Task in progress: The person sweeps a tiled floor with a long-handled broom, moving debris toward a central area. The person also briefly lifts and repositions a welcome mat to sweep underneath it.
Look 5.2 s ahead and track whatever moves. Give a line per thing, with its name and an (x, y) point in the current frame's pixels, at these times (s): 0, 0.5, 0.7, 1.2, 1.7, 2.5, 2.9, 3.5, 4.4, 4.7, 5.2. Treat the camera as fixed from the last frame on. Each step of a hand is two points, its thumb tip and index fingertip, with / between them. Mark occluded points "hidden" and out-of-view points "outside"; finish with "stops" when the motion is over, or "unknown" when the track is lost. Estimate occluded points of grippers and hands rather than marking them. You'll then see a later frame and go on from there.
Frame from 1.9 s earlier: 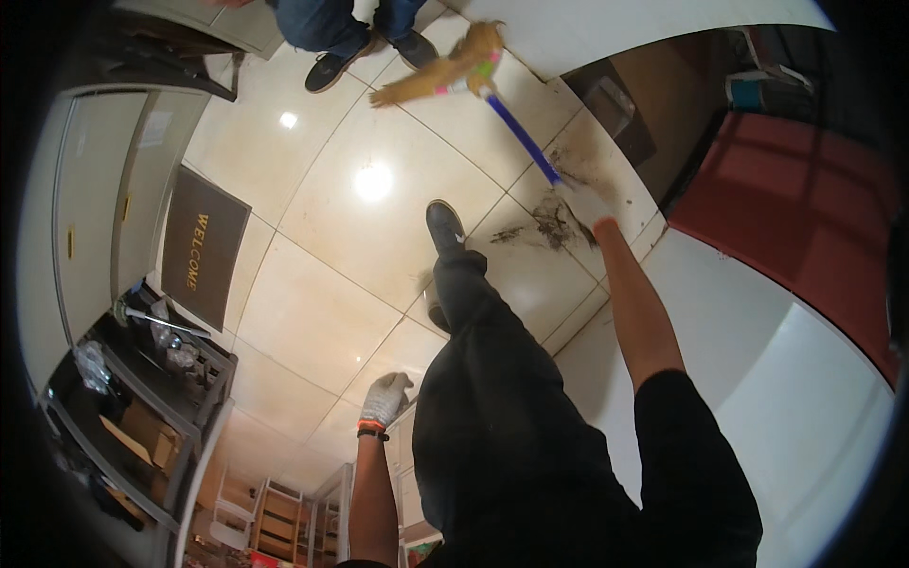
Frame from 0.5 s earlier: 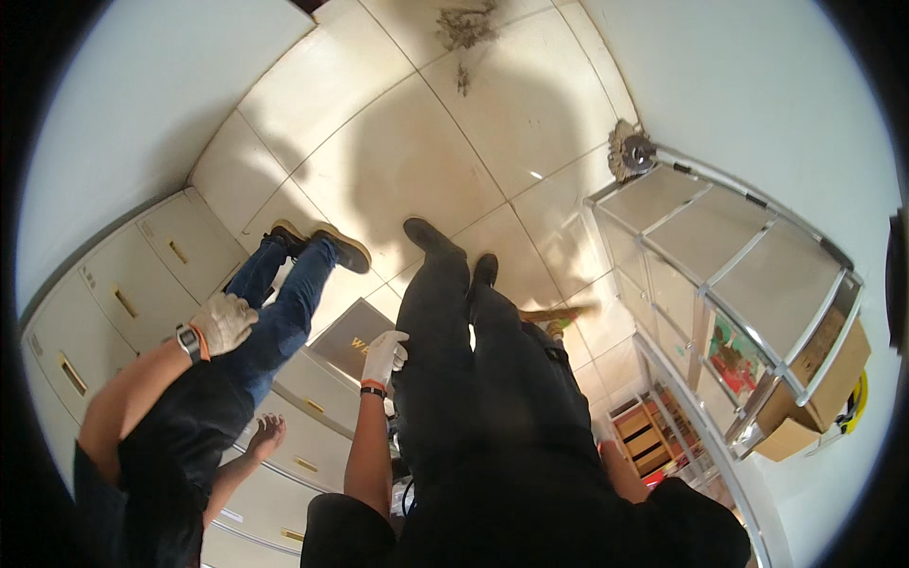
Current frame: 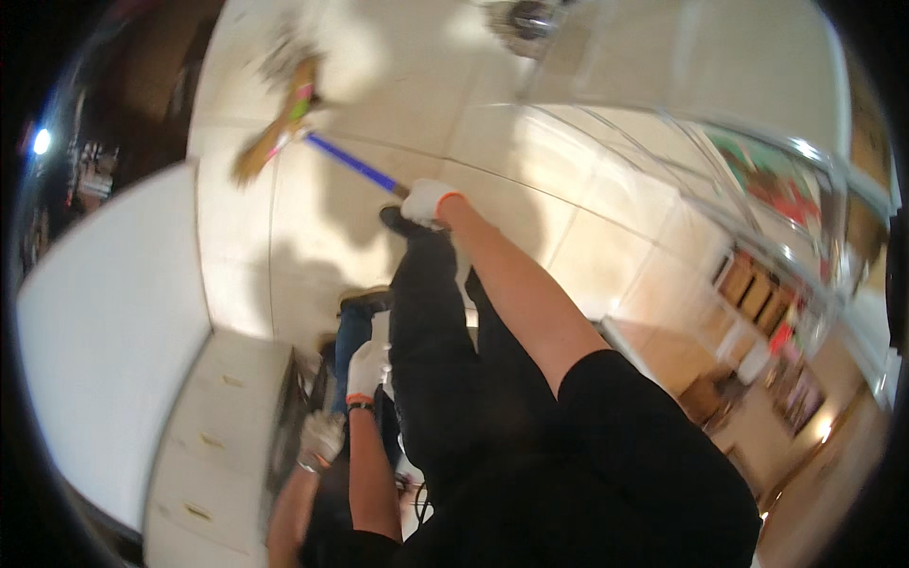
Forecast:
straw broom with blue handle: (318, 142) (628, 326) (643, 338) (581, 226) (695, 279) (738, 373) (682, 426) (630, 388) (644, 424) (643, 405) (684, 389)
left hand: (379, 345)/(388, 349) (386, 321)/(387, 331) (438, 314)/(431, 323) (539, 300)/(526, 299) (669, 281)/(653, 292) (729, 367)/(730, 364) (707, 383)/(706, 375) (692, 390)/(692, 385) (691, 399)/(692, 394) (687, 402)/(688, 397) (712, 374)/(711, 371)
right hand: (415, 217)/(425, 223) (619, 393)/(618, 394) (626, 360)/(622, 361) (567, 278)/(560, 273) (686, 376)/(675, 360) (743, 373)/(742, 368) (696, 410)/(692, 403) (657, 378)/(663, 372) (664, 415)/(662, 409) (662, 397)/(660, 389) (713, 388)/(713, 384)

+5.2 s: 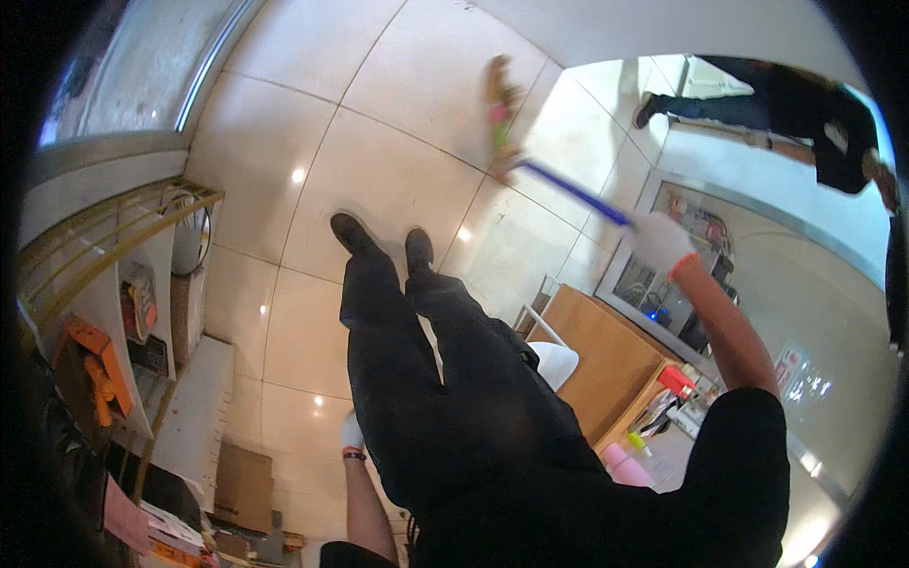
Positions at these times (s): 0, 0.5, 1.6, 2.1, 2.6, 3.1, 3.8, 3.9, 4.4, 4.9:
straw broom with blue handle: (531, 168) (360, 285) (363, 264) (323, 317) (600, 146) (565, 264) (676, 132) (692, 123) (634, 274) (735, 106)
left hand: (369, 411)/(366, 409) (343, 399)/(345, 404) (336, 419)/(344, 423) (345, 428)/(343, 428) (458, 348)/(456, 354) (357, 196)/(337, 195) (715, 207)/(699, 202) (728, 184)/(728, 181) (682, 183)/(675, 173) (700, 148)/(696, 140)
right hand: (625, 230)/(628, 224) (432, 306)/(433, 297) (442, 303)/(448, 291) (423, 350)/(427, 338) (625, 185)/(621, 190) (548, 368)/(539, 375) (651, 150)/(643, 152) (666, 154)/(658, 157) (628, 278)/(631, 281) (723, 130)/(718, 128)

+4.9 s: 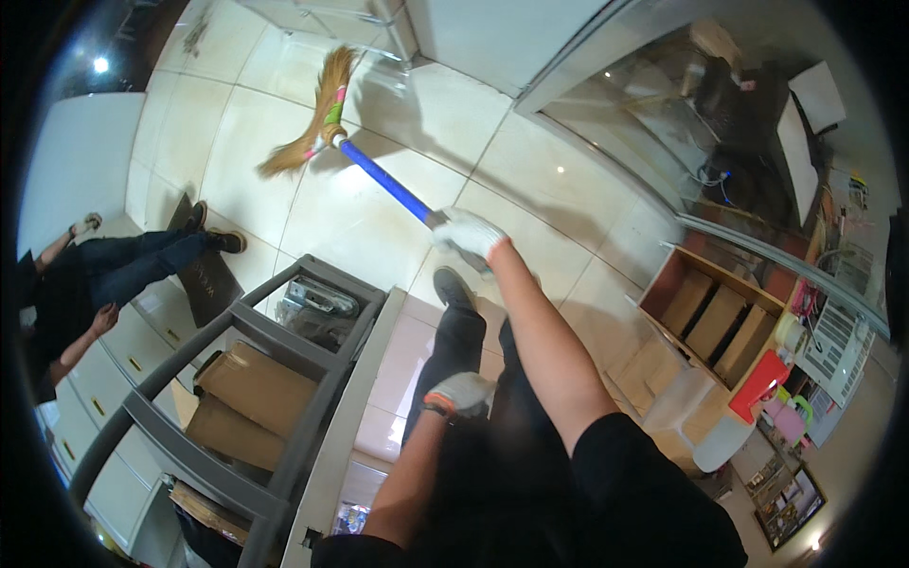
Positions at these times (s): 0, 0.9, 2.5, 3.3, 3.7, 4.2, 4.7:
straw broom with blue handle: (351, 152) (481, 147) (281, 100) (316, 103) (288, 100) (340, 88) (394, 91)
left hand: (495, 384)/(485, 403) (500, 296)/(493, 320) (322, 107)/(323, 114) (321, 154)/(312, 136) (313, 147)/(294, 141) (357, 142)/(336, 124) (398, 151)/(379, 145)
right hand: (434, 235)/(433, 233) (484, 224)/(492, 215) (333, 129)/(347, 130) (312, 185)/(299, 205) (311, 175)/(300, 196) (349, 180)/(356, 184) (406, 184)/(406, 186)

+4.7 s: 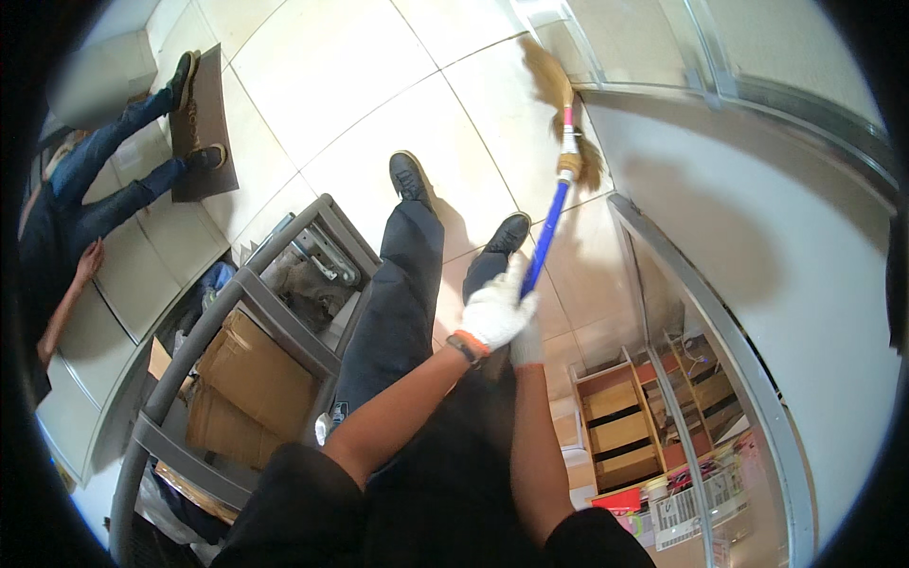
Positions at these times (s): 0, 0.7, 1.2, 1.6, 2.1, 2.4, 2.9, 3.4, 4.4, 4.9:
straw broom with blue handle: (561, 192) (538, 262) outside (273, 242) (379, 163) (210, 40) (228, 155) outside (179, 26) (162, 16)
left hand: (532, 295)/(513, 252) (328, 274)/(334, 269) (332, 280)/(340, 273) (386, 310)/(402, 308) (516, 384)/(533, 380) (522, 370)/(535, 361) (274, 194)/(291, 193) (174, 248)/(189, 245) (113, 257)/(124, 250) (210, 225)/(222, 226)
right hand: (508, 294)/(504, 287) (564, 341)/(574, 348) (341, 25)/(369, 21) (346, 291)/(373, 247) (403, 87)/(420, 71) outside (227, 77)/(238, 61) outside outside outside

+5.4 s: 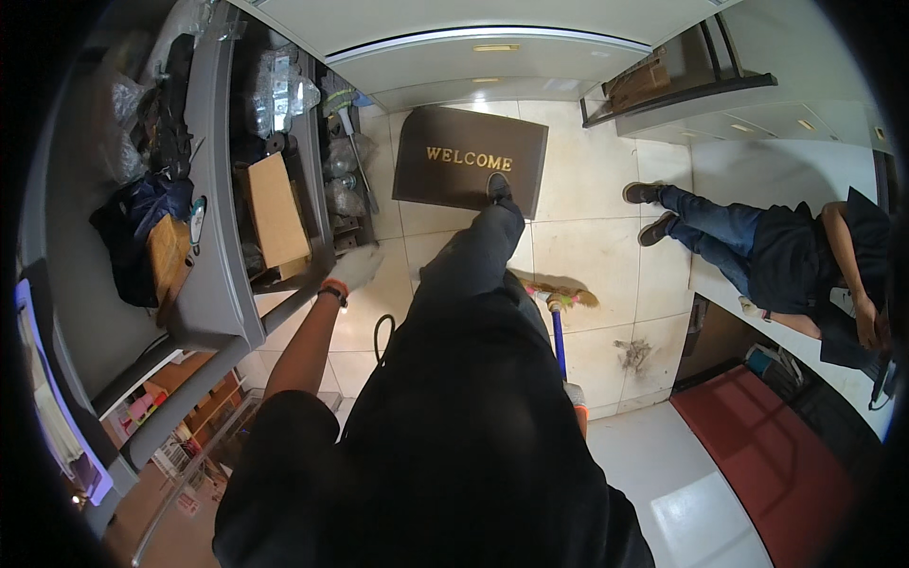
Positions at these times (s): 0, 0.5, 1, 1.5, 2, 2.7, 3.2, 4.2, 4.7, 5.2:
straw broom with blue handle: (557, 317) (561, 325) (547, 288) (418, 172) (474, 284) (511, 332) (536, 370) (559, 394) (500, 377) (520, 382)
left hand: (382, 255)/(378, 261) (433, 234)/(425, 243) (401, 258)/(397, 261) (425, 309)/(423, 313) (379, 330)/(379, 336) (325, 334)/(329, 335) (425, 368)/(427, 366) (427, 188)/(424, 185) outside (395, 2)/outside
right hand: (558, 378)/(555, 394) (550, 378)/(542, 394) (553, 363)/(550, 375) (436, 236)/(444, 236) (494, 355)/(501, 351) (510, 385)/(517, 385) (482, 433)/(487, 424) (521, 426)/(517, 428) (472, 401)/(465, 409) (482, 407)/(471, 411)

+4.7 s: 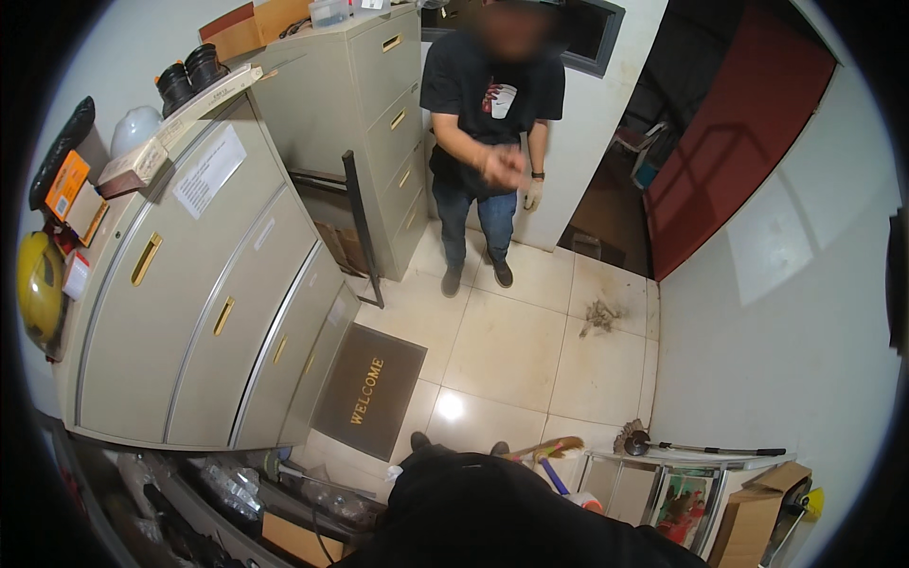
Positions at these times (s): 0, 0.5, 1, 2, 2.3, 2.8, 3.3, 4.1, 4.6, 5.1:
straw broom with blue handle: (548, 467) (559, 451) (534, 497) (575, 355) (464, 458) (527, 340) (389, 286) (443, 269) (478, 283) (481, 216)
left hand: (177, 420)/(177, 419) (219, 389)/(219, 387) (346, 497)/(346, 500) (451, 371)/(448, 382) (432, 340)/(430, 349) (389, 341)/(388, 350) (391, 341)/(390, 350) (387, 326)/(388, 335) (399, 296)/(401, 305) (375, 317)/(367, 327)
right hand: (560, 498)/(566, 506) (568, 491)/(570, 501) (492, 560)/outside (546, 403)/(537, 413) (435, 492)/(425, 502) (508, 380)/(500, 390) (418, 332)/(425, 341) (458, 301)/(463, 310) (509, 301)/(515, 308) (524, 241)/(527, 251)

